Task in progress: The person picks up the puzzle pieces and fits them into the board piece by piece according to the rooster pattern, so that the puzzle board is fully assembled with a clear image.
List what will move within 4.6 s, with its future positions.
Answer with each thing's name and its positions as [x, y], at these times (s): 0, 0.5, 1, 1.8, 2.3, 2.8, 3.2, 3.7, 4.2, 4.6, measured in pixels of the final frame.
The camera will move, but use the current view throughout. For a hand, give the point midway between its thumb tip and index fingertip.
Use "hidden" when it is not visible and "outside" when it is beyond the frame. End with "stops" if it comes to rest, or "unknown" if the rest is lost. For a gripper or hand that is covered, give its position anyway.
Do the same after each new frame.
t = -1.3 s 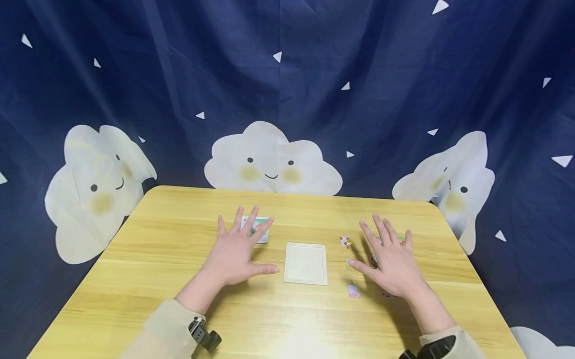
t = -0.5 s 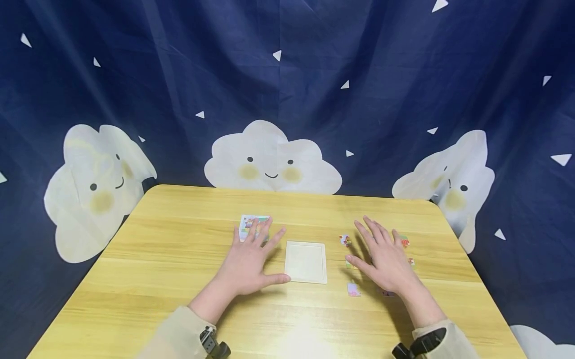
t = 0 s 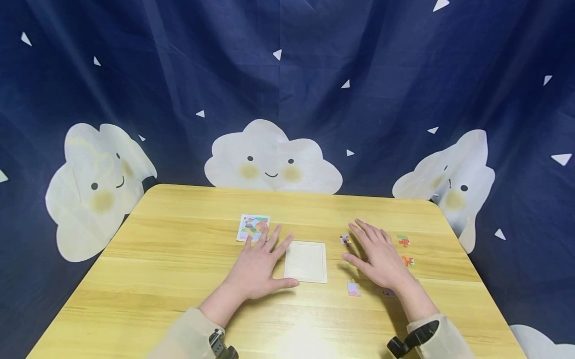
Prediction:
white puzzle piece with rooster head: [345, 240] [345, 240] [345, 240] [345, 239] [345, 239] [346, 240] [345, 238] [334, 238] [316, 242] [303, 246]
right hand: [346, 240] [343, 241] [343, 240] [343, 240] [343, 242] [343, 242] [345, 239] [333, 240] [316, 244] [302, 248]

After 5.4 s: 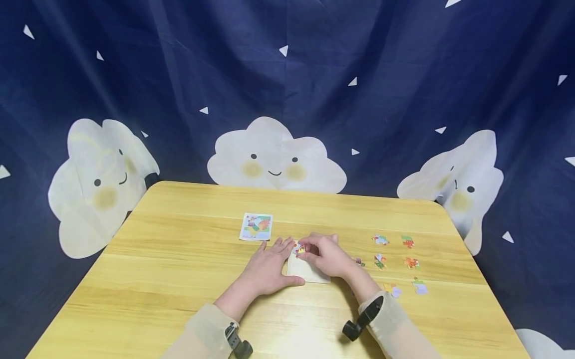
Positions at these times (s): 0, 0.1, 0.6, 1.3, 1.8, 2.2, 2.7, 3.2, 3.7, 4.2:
right hand: [297, 252] [296, 252] [297, 250] [300, 248] [333, 245] [361, 242] [377, 240] [379, 241] [375, 242] [365, 238]

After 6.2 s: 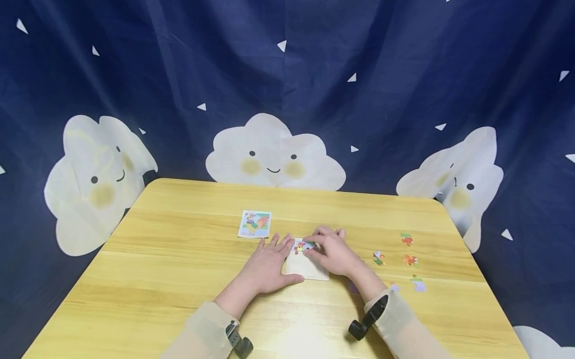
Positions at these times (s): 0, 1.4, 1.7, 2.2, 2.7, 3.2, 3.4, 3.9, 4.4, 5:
right hand: [302, 248] [306, 247] [306, 246] [317, 243] [347, 243] [374, 244] [382, 244] [398, 243] [405, 239] [405, 236]

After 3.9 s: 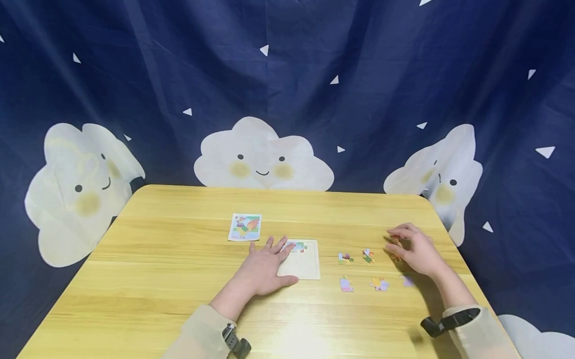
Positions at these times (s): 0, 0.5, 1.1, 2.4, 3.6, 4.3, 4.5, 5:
green and red puzzle piece: hidden [395, 234] [397, 233] [361, 232] [324, 241] [311, 244] [310, 245] [308, 247]
right hand: [386, 240] [393, 235] [393, 233] [358, 232] [323, 242] [311, 245] stops

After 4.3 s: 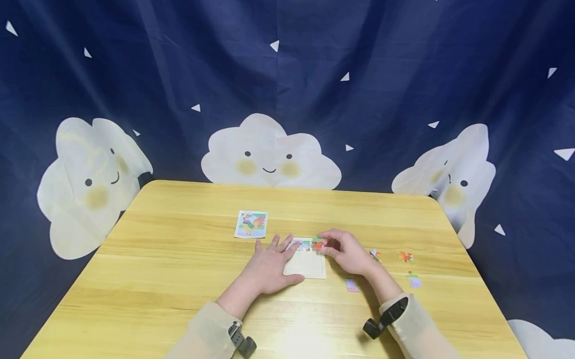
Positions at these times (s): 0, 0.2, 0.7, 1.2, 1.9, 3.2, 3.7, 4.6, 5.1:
right hand: [317, 244] [315, 245] [314, 247] [314, 247] [313, 247] [314, 247] [314, 247] [339, 245] [352, 261]

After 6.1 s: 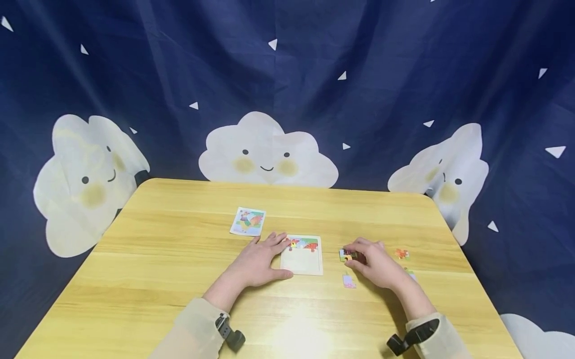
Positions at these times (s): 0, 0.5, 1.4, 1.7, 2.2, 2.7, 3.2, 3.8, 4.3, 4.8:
blue, yellow and green puzzle piece: [346, 255] [330, 249] [299, 249] [294, 252] stops
right hand: [342, 258] [327, 250] [297, 250] [292, 253] [287, 254] [287, 254] [288, 254] [289, 255] [291, 255] [305, 253]

